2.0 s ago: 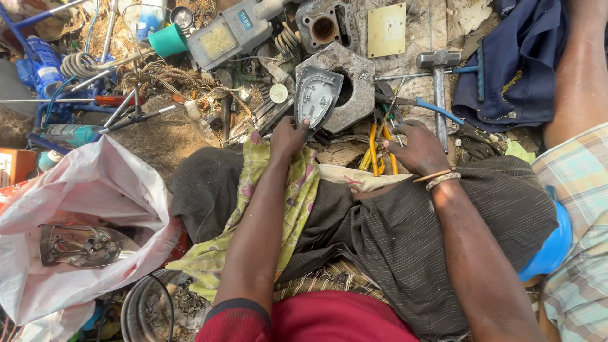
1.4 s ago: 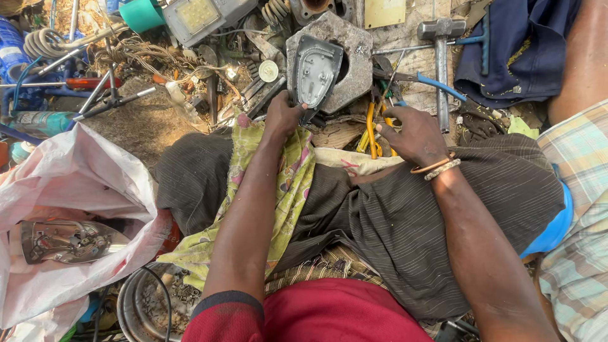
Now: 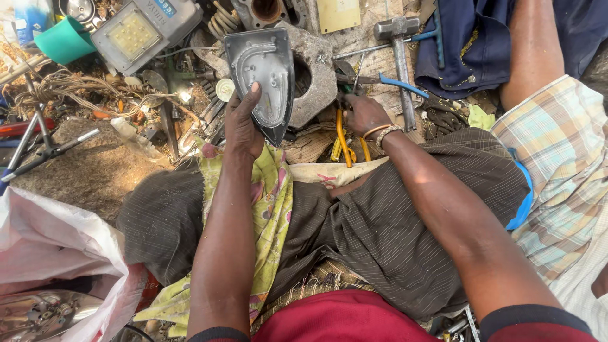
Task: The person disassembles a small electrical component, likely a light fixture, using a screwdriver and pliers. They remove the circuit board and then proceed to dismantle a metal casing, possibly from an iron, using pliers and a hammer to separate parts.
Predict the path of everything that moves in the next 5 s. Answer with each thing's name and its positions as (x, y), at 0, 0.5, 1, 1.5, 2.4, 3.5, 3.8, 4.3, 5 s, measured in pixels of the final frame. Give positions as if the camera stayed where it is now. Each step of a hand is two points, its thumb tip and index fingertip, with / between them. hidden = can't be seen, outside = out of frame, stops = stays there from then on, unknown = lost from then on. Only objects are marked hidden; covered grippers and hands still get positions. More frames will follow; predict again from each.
grey metal iron soleplate: (261, 82) (272, 82) (263, 79) (279, 84) (297, 105) (305, 114) (303, 105) (301, 99) (285, 95)
yellow-handled screwdriver: (344, 125) (364, 54) (343, 111) (347, 120) (366, 115) (359, 100) (356, 114) (347, 114) (339, 134)
left hand: (258, 88)/(257, 76) (256, 82)/(261, 79) (247, 75)/(258, 85) (263, 82)/(272, 90) (294, 99)/(281, 119) (307, 106)/(303, 114) (301, 100)/(290, 116) (295, 95)/(293, 109) (280, 89)/(277, 103)
right hand: (346, 113)/(348, 98) (362, 63)/(362, 48) (324, 110)/(326, 103) (322, 123)/(329, 117) (332, 125)/(341, 120) (337, 120)/(346, 113) (334, 122)/(341, 120) (331, 123)/(335, 117) (325, 132)/(333, 135)

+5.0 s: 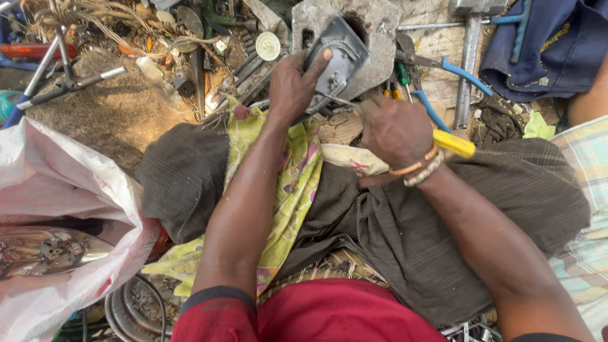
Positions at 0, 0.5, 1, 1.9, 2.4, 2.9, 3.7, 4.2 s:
grey metal iron soleplate: (331, 63) (315, 41) (324, 51) (287, 20) (319, 21) outside (366, 36) (357, 41)
yellow-handled screwdriver: (399, 123) (472, 93) (491, 84) stops
yellow-handled pliers: (391, 93) (391, 93) (425, 87) hidden outside (402, 139) (421, 160) (381, 149)
left hand: (327, 54)/(319, 70) (301, 32)/(305, 36) (314, 32)/(309, 23) (263, 16)/(263, 1) (304, 14)/(304, 12) (318, 10)/outside (355, 61)/(356, 20) (346, 52)/(349, 28)
right hand: (368, 114)/(375, 118) (395, 98)/(424, 95) (450, 89)/(449, 83) (507, 99)/outside (513, 110)/outside (355, 115)/(337, 98) (362, 128)/(344, 117) (325, 125)/(326, 141)

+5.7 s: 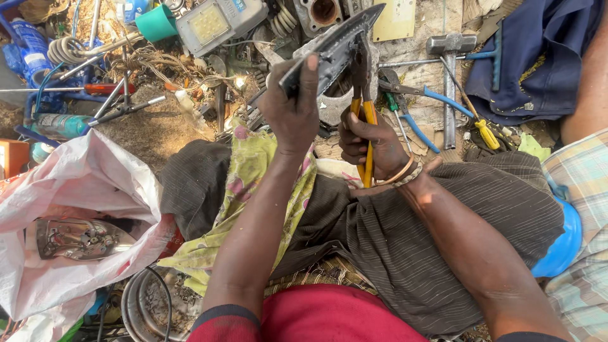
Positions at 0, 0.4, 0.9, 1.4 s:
grey metal iron soleplate: (331, 49) (323, 48) (298, 49) (316, 59)
yellow-handled pliers: (364, 105) (358, 93) (365, 116) (361, 126)
left hand: (313, 66)/(309, 67) (314, 61)/(306, 53) (245, 56)/(248, 51) (254, 54)/(259, 56)
right hand: (353, 116)/(359, 132) (351, 105)/(363, 77) (373, 128)/(343, 109) (373, 137)/(330, 125)

